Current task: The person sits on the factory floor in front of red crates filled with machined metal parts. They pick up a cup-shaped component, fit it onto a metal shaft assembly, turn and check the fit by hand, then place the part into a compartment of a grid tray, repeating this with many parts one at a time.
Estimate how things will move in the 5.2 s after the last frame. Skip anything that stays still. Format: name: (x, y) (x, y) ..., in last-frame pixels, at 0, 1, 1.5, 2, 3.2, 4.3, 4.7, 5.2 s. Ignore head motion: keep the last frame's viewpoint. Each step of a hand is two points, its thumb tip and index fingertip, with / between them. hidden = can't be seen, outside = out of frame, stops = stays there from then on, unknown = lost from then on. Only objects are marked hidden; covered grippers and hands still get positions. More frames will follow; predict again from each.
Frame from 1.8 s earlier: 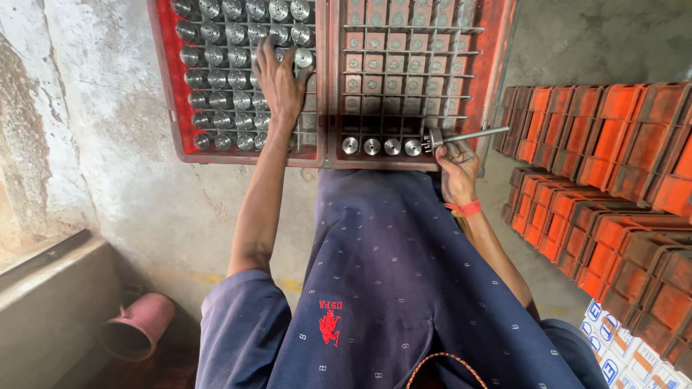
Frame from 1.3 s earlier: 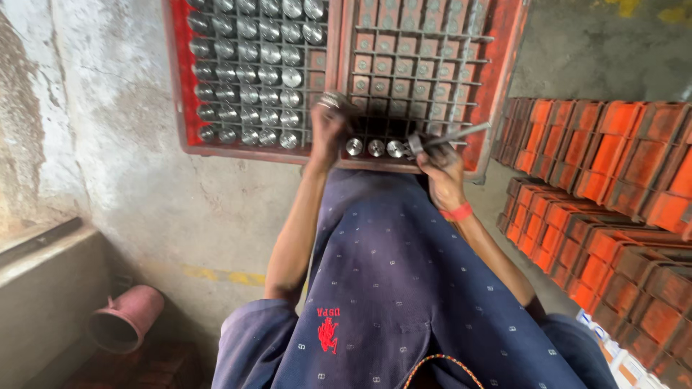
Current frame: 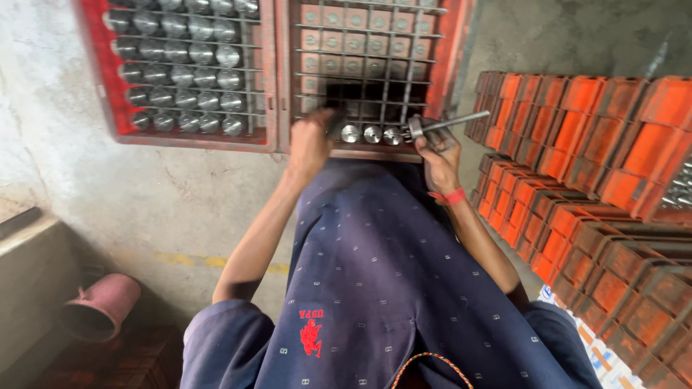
steel pin gauge with long shaft: (436, 124) (404, 121) (409, 129) (420, 132) (430, 131) (398, 132) (433, 104) (422, 136)
machined steel cylinder: hidden (254, 84) (368, 144) (390, 150) hidden hidden hidden hidden
machined steel cylinder: hidden hidden hidden hidden outside (373, 150) (320, 110) (309, 107)
left hand: (336, 126)/(339, 109) (286, 78)/(286, 74) (375, 150)/(371, 133) (398, 164)/(394, 138) outside (378, 161)/(373, 136) (322, 136)/(315, 104) (268, 29)/(266, 21)
right hand: (416, 142)/(420, 118) (386, 139)/(389, 114) (390, 149)/(394, 123) (403, 155)/(405, 130) (409, 137)/(417, 118) (385, 158)/(385, 131) (414, 119)/(419, 99) (405, 145)/(412, 133)

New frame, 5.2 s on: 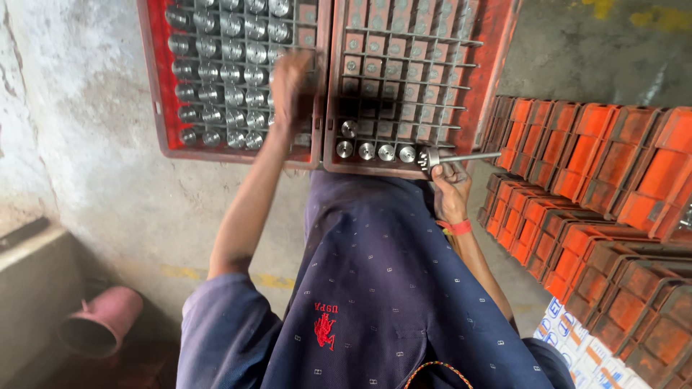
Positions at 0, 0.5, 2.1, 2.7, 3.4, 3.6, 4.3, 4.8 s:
steel pin gauge with long shaft: (450, 158) (452, 180) (456, 145) (448, 171) (422, 153) (428, 166) (471, 150) (442, 148)
machined steel cylinder: hidden outside (368, 130) stops
machined steel cylinder: hidden hidden hidden hidden (378, 172) (392, 179) (388, 131) (388, 131)
left hand: (311, 56)/(309, 48) outside (346, 125)/(347, 110) unknown
right hand: (432, 165)/(440, 154) (435, 184)/(440, 170) (436, 158)/(444, 140) (428, 179)/(436, 165) (406, 176)/(409, 151) (409, 187)/(412, 159) (451, 160)/(462, 160) (423, 159)/(431, 151)

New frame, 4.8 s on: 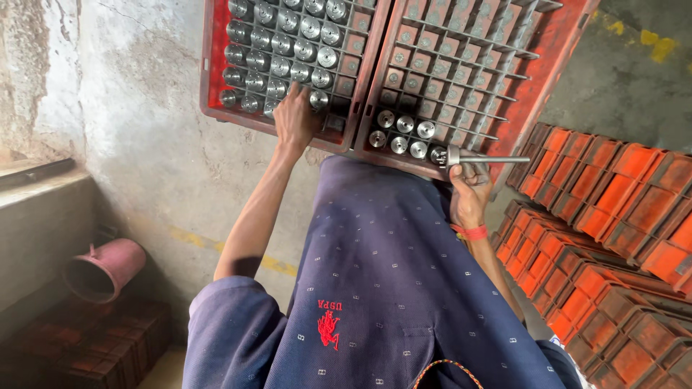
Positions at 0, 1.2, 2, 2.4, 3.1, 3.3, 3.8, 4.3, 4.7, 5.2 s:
steel pin gauge with long shaft: (474, 159) (505, 189) (495, 164) (461, 148) (453, 147) (460, 151) (499, 159) (515, 168) (479, 154) (450, 146)
machined steel cylinder: (318, 99) (478, 201) (447, 134) stops
machined steel cylinder: (312, 121) (312, 121) hidden hidden (384, 131) (416, 162) (450, 169) (458, 153) (465, 139) (465, 139)
machined steel cylinder: (321, 78) (321, 78) (321, 78) (321, 78) (321, 78) (321, 78) (321, 78) (321, 78) (322, 79) (373, 121)
left hand: (318, 113)/(307, 90) (467, 211)/(463, 193) (313, 122)/(321, 107) (318, 127)/(326, 127) (396, 138)/(393, 127) (414, 170)/(413, 154) (449, 186)/(443, 151) (384, 131)/(386, 117) (328, 85)/(313, 63) (381, 128)/(380, 121)
right hand: (452, 167)/(462, 160) (489, 208)/(494, 186) (473, 173)/(482, 162) (441, 158)/(449, 143) (433, 162)/(441, 143) (438, 169)/(448, 148) (478, 172)/(487, 156) (490, 174)/(504, 174) (458, 160)/(469, 161) (432, 161)/(440, 142)

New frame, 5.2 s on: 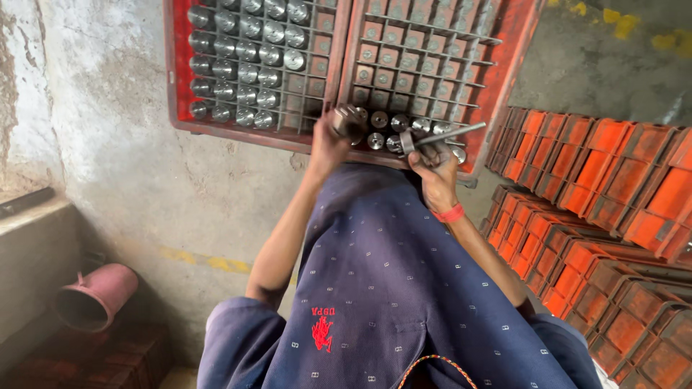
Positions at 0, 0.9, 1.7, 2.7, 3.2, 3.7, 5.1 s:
steel pin gauge with long shaft: (428, 138) (527, 137) (478, 137) (435, 144) (473, 123) (484, 139) (437, 154)
machined steel cylinder: (347, 120) (465, 135) hidden hidden hidden hidden (459, 134)
machined steel cylinder: (293, 59) (293, 59) (295, 57) (394, 162) (390, 144) (358, 103) (358, 103)
machined steel cylinder: (266, 98) (266, 98) (266, 98) (266, 98) (266, 98) (266, 98) (404, 166)
left hand: (358, 127)/(356, 120) (433, 154)/(453, 134) (307, 64)/(288, 33) (398, 172)/(394, 154) (394, 159)/(380, 126) (338, 116)/(345, 95) (407, 176)/(403, 157)
right hand: (411, 155)/(418, 136) (499, 153)/(512, 132) (460, 146)/(466, 136) (415, 168)/(421, 143) (454, 143)/(460, 121) (465, 147)/(472, 136) (419, 173)/(425, 150)

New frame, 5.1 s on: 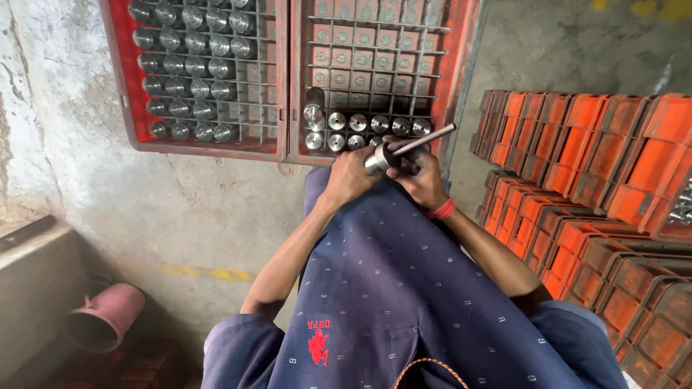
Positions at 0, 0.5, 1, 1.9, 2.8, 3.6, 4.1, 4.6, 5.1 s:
steel pin gauge with long shaft: (404, 148) (458, 128) (440, 139) (401, 135) (439, 147) (427, 144) (390, 138) (398, 147) (439, 143)
machined steel cylinder: (374, 163) (342, 107) (336, 100) stops
machined steel cylinder: (223, 133) (223, 133) (210, 128) (184, 119) (370, 152) (357, 101) stops
machined steel cylinder: (222, 91) (222, 91) (222, 91) (222, 91) (222, 91) (222, 91) (176, 105) (360, 167) (380, 158)
left hand: (380, 173)/(375, 155) (342, 128)/(336, 97) (250, 142)/(244, 119) (217, 131)/(207, 111) (379, 168)/(370, 141) (223, 112)/(206, 92) (205, 120)/(181, 92) (365, 179)/(361, 158) (389, 174)/(380, 150)
right hand: (388, 169)/(392, 146) (438, 144)/(447, 132) (422, 149)/(428, 138) (387, 151)/(389, 137) (420, 163)/(427, 142) (408, 156)/(416, 141) (373, 152)/(377, 135) (382, 170)/(387, 145) (422, 160)/(425, 139)

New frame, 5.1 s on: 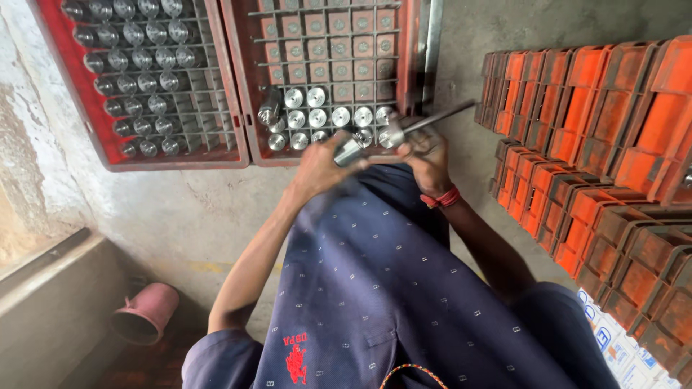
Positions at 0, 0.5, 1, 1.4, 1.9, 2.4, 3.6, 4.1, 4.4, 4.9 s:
steel pin gauge with long shaft: (414, 126) (434, 123) (429, 124) (396, 125) (364, 128) (387, 148) (422, 135) (390, 130) (368, 134) (408, 124)
machined steel cylinder: (349, 150) (339, 94) stops
machined steel cylinder: (170, 81) (170, 81) (170, 81) (171, 80) (271, 133) (354, 166) (364, 92) stops
machined steel cylinder: (186, 56) (186, 56) (186, 56) (186, 56) (186, 56) (186, 56) (186, 56) (188, 99) (335, 154) (365, 145)
left hand: (365, 165)/(355, 140) (293, 125)/(291, 99) (248, 103)/(242, 78) (207, 77)/(179, 56) (300, 131)/(299, 123) (367, 178)/(364, 159) (225, 52)/(190, 35) (228, 110)/(217, 86) (339, 161)/(332, 143) (376, 156)/(363, 133)
right hand: (398, 147)/(399, 124) (417, 136)/(419, 115) (409, 147)/(417, 124) (381, 145)/(388, 121) (354, 156)/(355, 128) (376, 173)/(374, 149) (401, 146)/(409, 132) (370, 148)/(377, 125) (354, 159)/(359, 133) (397, 148)/(401, 125)

